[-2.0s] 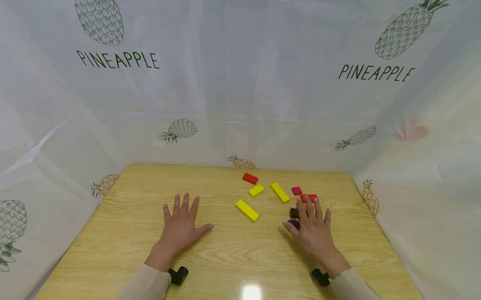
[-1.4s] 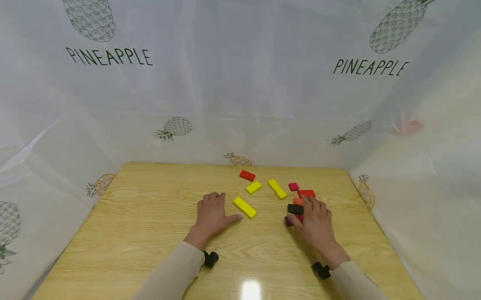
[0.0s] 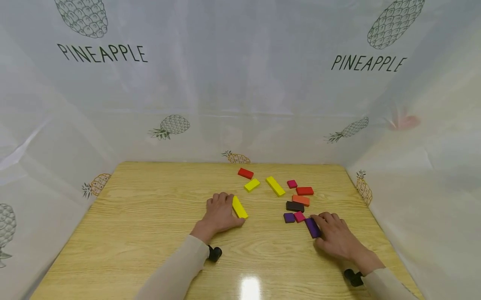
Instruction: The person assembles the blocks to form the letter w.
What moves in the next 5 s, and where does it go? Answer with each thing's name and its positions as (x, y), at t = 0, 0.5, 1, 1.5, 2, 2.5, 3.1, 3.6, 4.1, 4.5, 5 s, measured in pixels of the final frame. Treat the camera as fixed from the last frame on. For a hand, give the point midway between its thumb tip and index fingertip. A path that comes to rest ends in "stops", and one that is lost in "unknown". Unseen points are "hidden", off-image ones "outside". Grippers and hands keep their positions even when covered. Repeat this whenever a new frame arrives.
long yellow block: (239, 208) (232, 212) (220, 217) (207, 221) stops
purple rectangular block: (313, 227) (311, 227) (309, 227) (308, 227) (308, 226) (311, 218) (258, 198) (222, 195) (206, 197) (204, 199) (202, 200)
left hand: (240, 210) (232, 215) (221, 221) (206, 225) (206, 223) (207, 228) stops
right hand: (318, 230) (316, 231) (314, 232) (313, 232) (313, 232) (317, 223) (263, 203) (225, 198) (209, 199) (206, 200) (204, 198)

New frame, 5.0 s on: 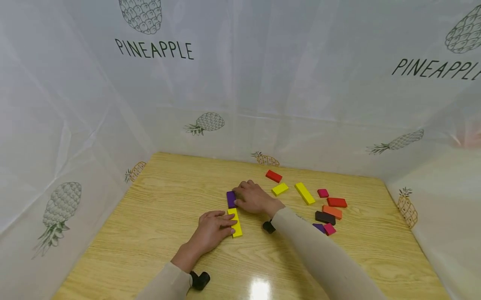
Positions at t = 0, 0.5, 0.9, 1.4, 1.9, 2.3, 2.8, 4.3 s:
right hand: (233, 198) (232, 200) (233, 201) (232, 201) (240, 200) (249, 200) (265, 200) (299, 201)

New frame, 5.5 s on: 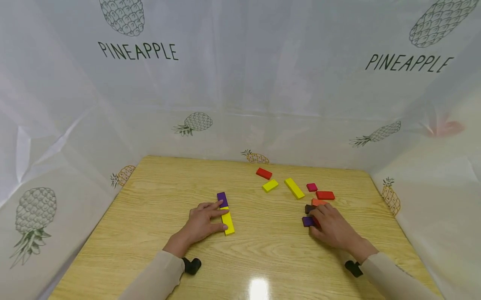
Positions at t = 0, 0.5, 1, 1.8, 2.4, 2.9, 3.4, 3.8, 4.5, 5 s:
small purple square block: (307, 221) (292, 221) (265, 222) (246, 229) (241, 235) stops
right hand: (314, 225) (298, 226) (270, 226) (250, 233) (244, 239) stops

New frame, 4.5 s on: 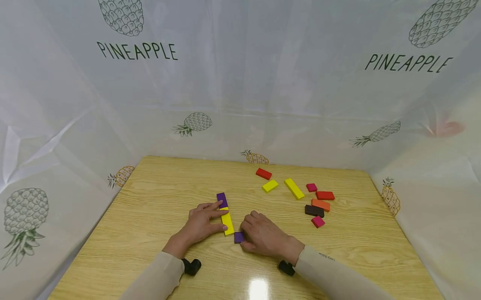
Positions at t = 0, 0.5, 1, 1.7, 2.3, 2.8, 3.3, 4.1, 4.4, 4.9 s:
short yellow block: (270, 185) (270, 185) (270, 185) (270, 185) (269, 185) (267, 189) (262, 204) (256, 213) (253, 218) (252, 221)
right hand: (242, 241) (242, 240) (252, 229) (274, 193) (273, 191) (272, 195) (266, 208) (259, 218) (257, 222) (255, 226)

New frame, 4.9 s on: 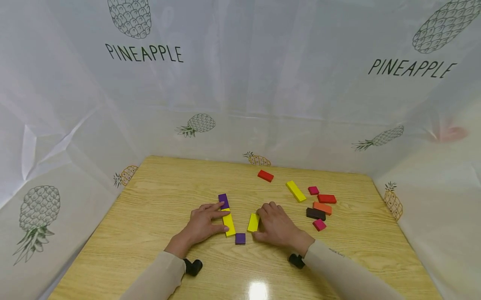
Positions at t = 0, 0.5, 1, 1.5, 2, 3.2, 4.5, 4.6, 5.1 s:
right hand: (257, 228) (255, 230) (255, 231) (254, 231) (254, 230) (262, 207) (272, 181) (272, 182) (269, 188)

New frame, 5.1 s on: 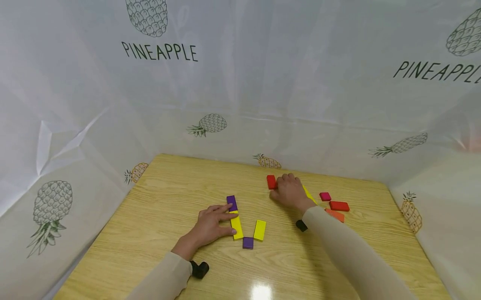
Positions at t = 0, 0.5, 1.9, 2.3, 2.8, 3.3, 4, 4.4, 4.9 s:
red rectangular block: (271, 182) (269, 183) (265, 205) (264, 209) stops
right hand: (279, 191) (273, 186) (268, 208) (267, 210) (266, 213) (266, 214) (285, 205) (316, 197) (333, 200)

